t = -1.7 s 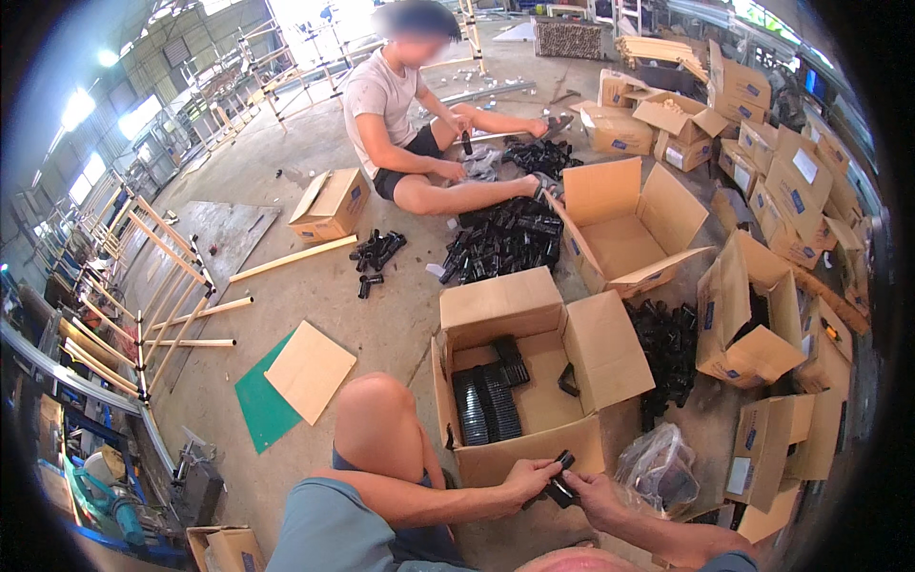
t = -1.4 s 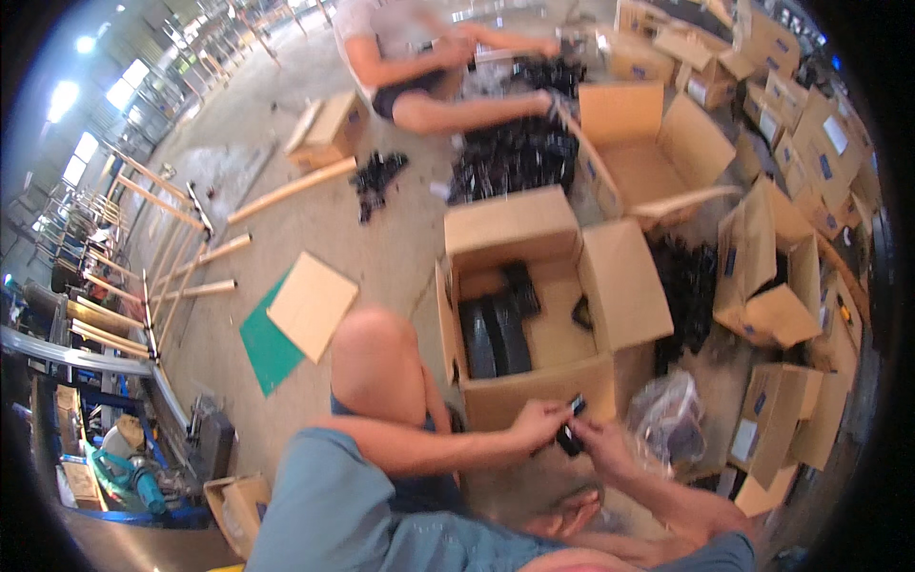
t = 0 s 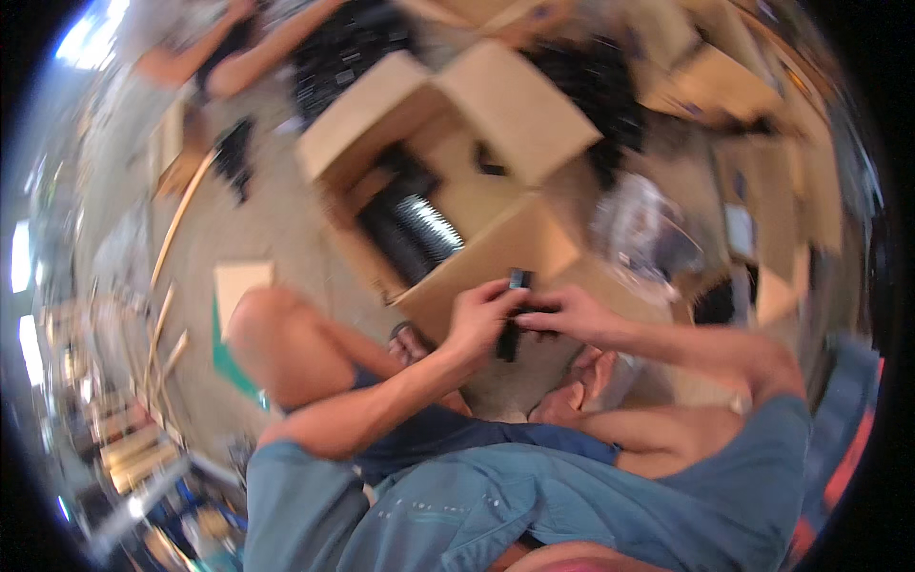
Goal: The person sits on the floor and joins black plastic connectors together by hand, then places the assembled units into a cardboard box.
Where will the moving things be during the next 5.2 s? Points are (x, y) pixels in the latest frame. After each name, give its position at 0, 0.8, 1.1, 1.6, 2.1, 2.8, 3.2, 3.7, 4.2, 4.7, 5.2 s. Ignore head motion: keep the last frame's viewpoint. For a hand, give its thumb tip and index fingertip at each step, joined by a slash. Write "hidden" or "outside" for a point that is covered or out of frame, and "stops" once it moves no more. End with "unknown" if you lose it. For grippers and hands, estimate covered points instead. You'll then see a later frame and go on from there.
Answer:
black multi-way pipe connector: (516, 310) (547, 285) (551, 279) (538, 257) (536, 236) (539, 211) (529, 216) (515, 221) (517, 219) (521, 222) (513, 227)
left hand: (526, 290)/(531, 290) (543, 282)/(544, 276) (544, 285)/(547, 276) (520, 260)/(533, 258) (518, 245)/(535, 245) (526, 227)/(530, 215) (517, 230)/(521, 219) (501, 234)/(506, 224) stops
right hand: (525, 320)/(525, 320) (559, 284)/(552, 295) (563, 273)/(557, 288) (552, 272)/(546, 274) (549, 262)/(552, 265) (548, 226)/(550, 242) (539, 231)/(537, 244) (528, 232)/(526, 250) (525, 234)/(522, 248) (527, 237)/(527, 252) (523, 239)/(521, 255)

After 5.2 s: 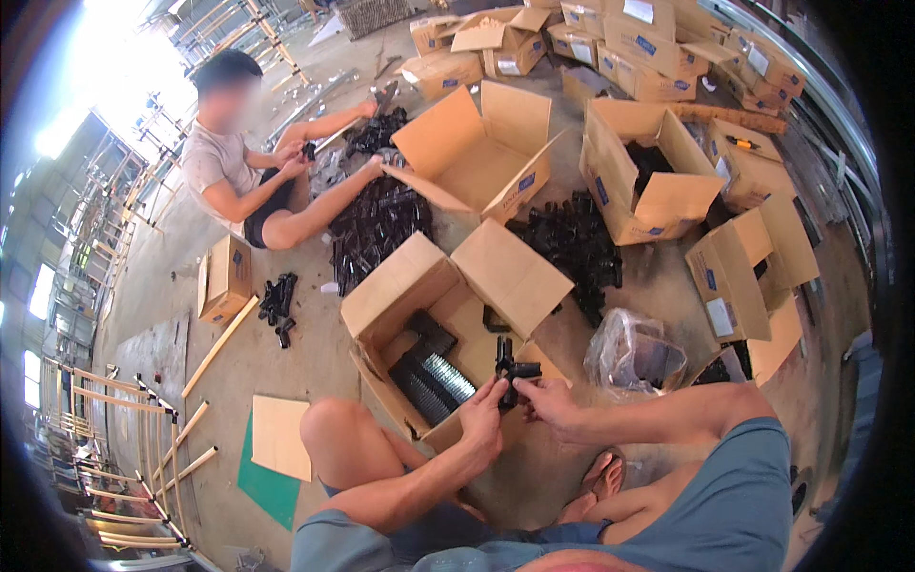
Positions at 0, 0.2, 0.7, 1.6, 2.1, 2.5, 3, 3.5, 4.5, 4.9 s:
black multi-way pipe connector: (510, 372) (513, 370) (544, 397) hidden hidden hidden hidden hidden hidden hidden
black angled connector half: (495, 320) (495, 320) (495, 320) (495, 320) (495, 320) (495, 320) (495, 320) (495, 320) (366, 357) (439, 400)
left hand: (502, 381)/(506, 374) (501, 382)/(506, 375) (535, 412)/(533, 397) (529, 403)/(543, 414) (506, 393)/(516, 399) (466, 381)/(462, 365) (477, 403)/(475, 385) (466, 366)/(460, 350) (352, 332)/(368, 342) (449, 392)/(440, 395)
right hand: (519, 380)/(520, 393) (517, 379)/(520, 396) (546, 378)/(542, 390) (731, 302)/(732, 322) (691, 401)/(706, 376) (646, 407)/(658, 390) (678, 372)/(654, 358) (588, 461)/(588, 446) (457, 357)/(465, 341) (421, 337)/(431, 312)

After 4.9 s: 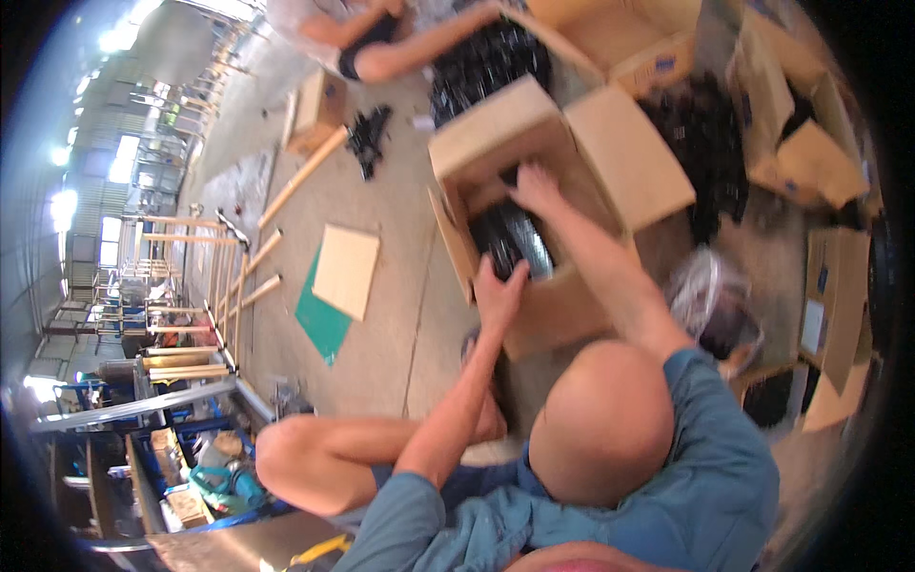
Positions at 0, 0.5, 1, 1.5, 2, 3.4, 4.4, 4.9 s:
black angled connector half: (502, 266) (501, 252) (492, 248) (479, 224) (493, 183) (563, 235) (559, 241) (560, 243)
black connector half: hidden hidden (529, 202) (509, 192) (524, 180) (584, 216) (575, 223) (577, 225)
left hand: (516, 260)/(505, 260) (521, 244)/(502, 260) (481, 239)/(495, 238) (476, 211)/(484, 207) (512, 186)/(517, 186) (576, 231)/(568, 208) (568, 240)/(557, 215) (579, 247)/(571, 223)
right hand: (504, 191)/(521, 167) (520, 200)/(535, 167) (522, 205)/(537, 195) (526, 191)/(516, 180) (543, 200)/(532, 174) (569, 220)/(579, 208) (563, 228)/(570, 209) (571, 242)/(570, 218)

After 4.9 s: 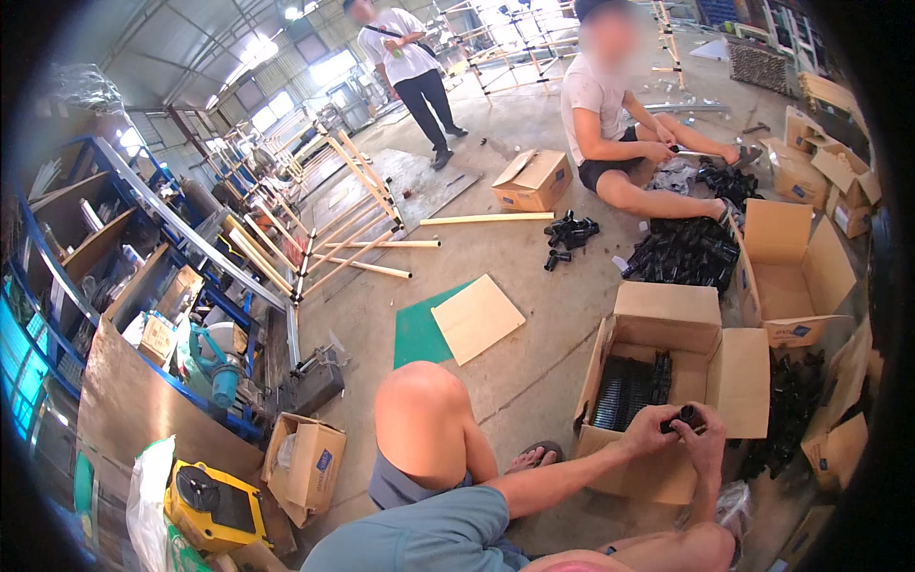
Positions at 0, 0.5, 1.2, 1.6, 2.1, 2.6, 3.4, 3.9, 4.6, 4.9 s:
black angled connector half: (678, 422) (682, 422) (686, 440) (688, 435) (709, 470) (695, 514) (684, 481) (704, 454) (682, 513) (689, 515)
black connector half: (691, 418) (699, 419) (696, 442) (699, 439) (724, 472) (709, 511) (687, 482) (708, 454) (696, 511) (700, 515)
left hand: (681, 433)/(687, 413) (688, 435)/(691, 422) (688, 451)/(688, 448) (691, 455)/(692, 448) (706, 486)/(712, 475) (705, 496)/(709, 513) (699, 458)/(701, 473) (707, 432)/(714, 445) (700, 496)/(703, 509) (708, 498)/(710, 513)
right hand: (679, 426)/(689, 410) (686, 431)/(696, 413) (703, 436)/(704, 424) (699, 445)/(707, 426) (716, 484)/(729, 463) (719, 514)/(720, 491) (700, 553)/(703, 548) (702, 550)/(713, 539) (714, 510)/(715, 505) (724, 511)/(721, 510)

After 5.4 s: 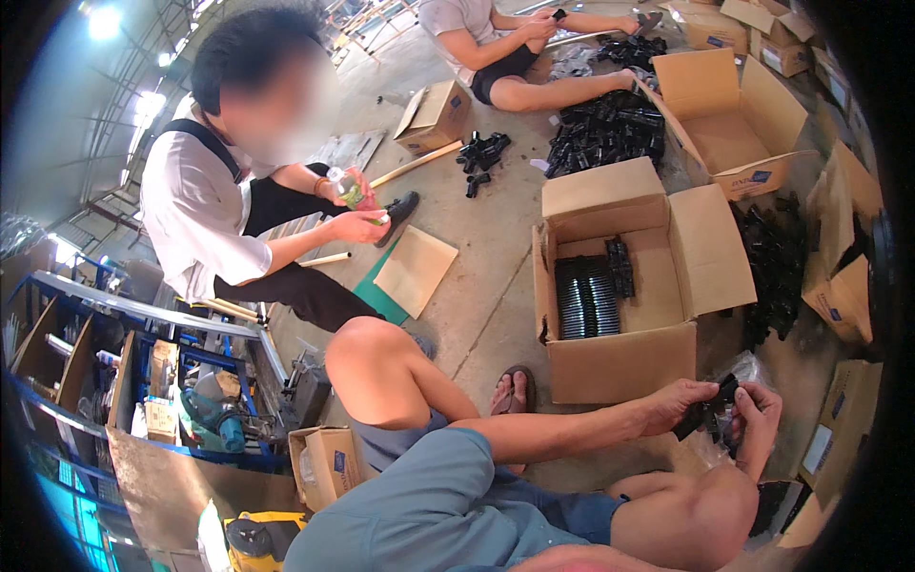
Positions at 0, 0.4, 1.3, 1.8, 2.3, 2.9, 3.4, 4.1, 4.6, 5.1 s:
black angled connector half: (701, 409) (697, 406) (687, 401) (690, 410) (677, 403) (675, 390) (687, 374) (679, 353) (678, 350) (680, 362)
black connector half: (716, 405) (711, 401) (697, 397) (698, 406) (687, 398) (681, 386) (693, 371) (703, 355) (695, 349) (694, 365)
left hand: (715, 384)/(723, 402) (711, 382)/(720, 399) (700, 374)/(716, 379) (707, 383)/(720, 391) (694, 383)/(703, 378) (682, 378)/(682, 364) (685, 352)/(686, 360) (686, 326)/(695, 335) (684, 327)/(693, 331) (689, 344)/(698, 343)
right hand: (742, 389)/(739, 389) (741, 383)/(743, 373) (712, 394)/(710, 389) (714, 404)/(710, 401) (711, 402)/(698, 401) (693, 374)/(677, 371) (703, 360)/(700, 345) (723, 339)/(716, 333) (711, 330)/(713, 324) (708, 343)/(705, 340)

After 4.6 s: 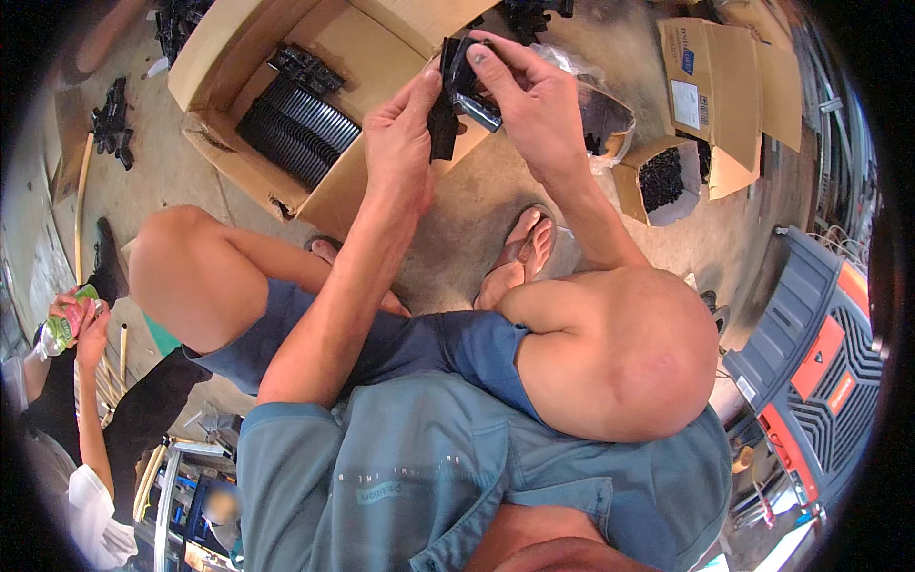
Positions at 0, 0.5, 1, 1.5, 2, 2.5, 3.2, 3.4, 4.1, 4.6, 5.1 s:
black angled connector half: (446, 103) (461, 114) (477, 129) (492, 136) (504, 135) (515, 148) (505, 154) (483, 155) (541, 120) (560, 130) (559, 139)
black connector half: (470, 89) (482, 106) (493, 125) (503, 136) (518, 142) (531, 149) (510, 157) (487, 156) (545, 120) (565, 129) (570, 136)
left hand: (433, 74)/(449, 68) (456, 89)/(467, 77) (467, 102)/(475, 92) (479, 111)/(485, 99) (501, 113)/(501, 102) (516, 121)/(518, 111) (485, 125)/(495, 125) (469, 125)/(491, 124) (523, 92)/(548, 100) (552, 104)/(570, 108) (532, 110)/(551, 116)
right hand: (477, 55)/(473, 45) (485, 72)/(475, 69) (497, 93)/(493, 87) (519, 108)/(519, 93) (541, 114)/(545, 91) (547, 120)/(547, 102) (537, 125)/(546, 101) (647, 135)/(637, 128) (640, 162)/(646, 160) (638, 141)/(636, 127) (576, 133)/(573, 120)

